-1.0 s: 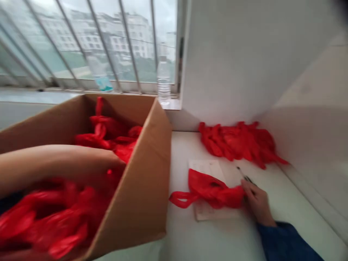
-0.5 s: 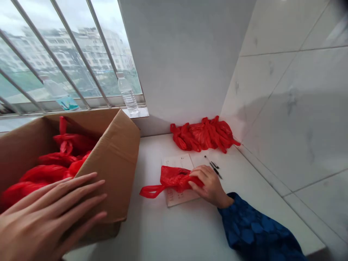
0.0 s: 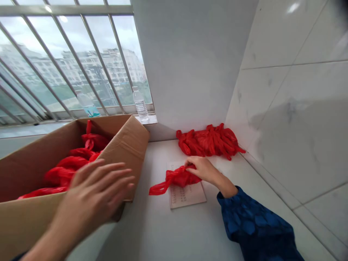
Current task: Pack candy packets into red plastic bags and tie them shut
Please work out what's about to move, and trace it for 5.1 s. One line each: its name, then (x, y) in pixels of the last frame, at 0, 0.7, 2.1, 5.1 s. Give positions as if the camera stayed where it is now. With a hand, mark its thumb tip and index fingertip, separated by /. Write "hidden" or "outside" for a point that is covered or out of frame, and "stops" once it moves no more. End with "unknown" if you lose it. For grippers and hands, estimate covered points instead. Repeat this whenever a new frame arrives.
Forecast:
red plastic bag with candy: (181, 177) (178, 163) (183, 169) (189, 175)
right hand: (189, 168)/(186, 168) (184, 158)/(184, 155) (199, 162)/(199, 164) unknown

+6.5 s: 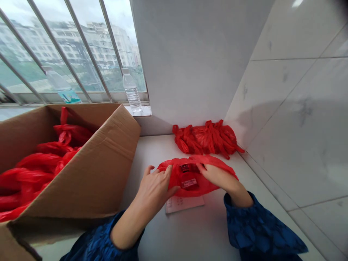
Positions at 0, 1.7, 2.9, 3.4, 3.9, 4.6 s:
left hand: (176, 186)/(172, 167) (179, 180)/(185, 177) (178, 184)/(179, 176) (177, 183)/(178, 175) (173, 177)/(177, 160) (186, 179)/(183, 181)

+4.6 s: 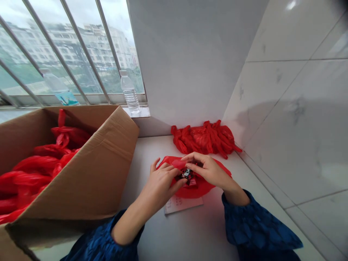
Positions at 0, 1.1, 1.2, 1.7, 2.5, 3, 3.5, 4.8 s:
red plastic bag with candy: (193, 178) (191, 173) (191, 171) (192, 174) (191, 176) (189, 175) (186, 174) (190, 171)
dark candy packet: (186, 174) hidden hidden (188, 163) (186, 165) hidden hidden hidden
left hand: (185, 179)/(182, 181) (181, 187)/(183, 177) (182, 188)/(184, 179) (185, 180)/(188, 170) (178, 164)/(173, 177) (188, 192)/(189, 183) (185, 201)/(177, 202) (166, 165)/(167, 165)

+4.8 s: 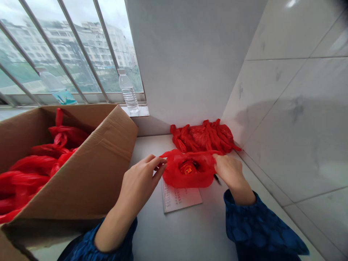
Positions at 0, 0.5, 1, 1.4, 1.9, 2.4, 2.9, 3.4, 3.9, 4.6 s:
red plastic bag with candy: (189, 170) (188, 167) (186, 166) (192, 174) (191, 177) (184, 179) (183, 175) (184, 177) (186, 182) (181, 184)
left hand: (165, 164)/(165, 164) (157, 157)/(158, 146) (163, 148)/(164, 146) (193, 159)/(195, 148) (188, 163)/(188, 170) (181, 155)/(187, 155) (170, 148)/(171, 147) (171, 151)/(172, 144) (181, 171)/(173, 150) (179, 186)/(178, 169)
right hand: (218, 163)/(214, 162) (215, 168)/(216, 169) unknown

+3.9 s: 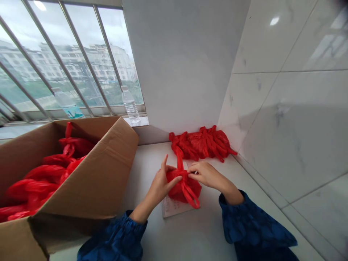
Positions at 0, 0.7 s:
left hand: (179, 174)/(171, 156) (179, 191)/(178, 175)
right hand: (188, 175)/(190, 181) (189, 196)/(184, 179)

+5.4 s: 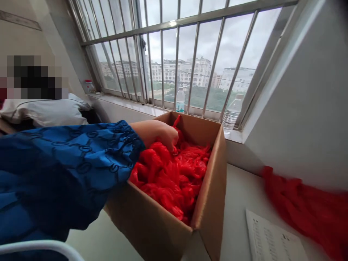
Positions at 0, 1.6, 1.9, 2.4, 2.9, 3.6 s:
knotted red plastic bag: (283, 194) outside outside outside outside outside
left hand: (178, 135)/(175, 134) outside (313, 246)/(315, 232) (297, 237)/(292, 230) (299, 228)/(295, 231) (310, 250)/(310, 251)

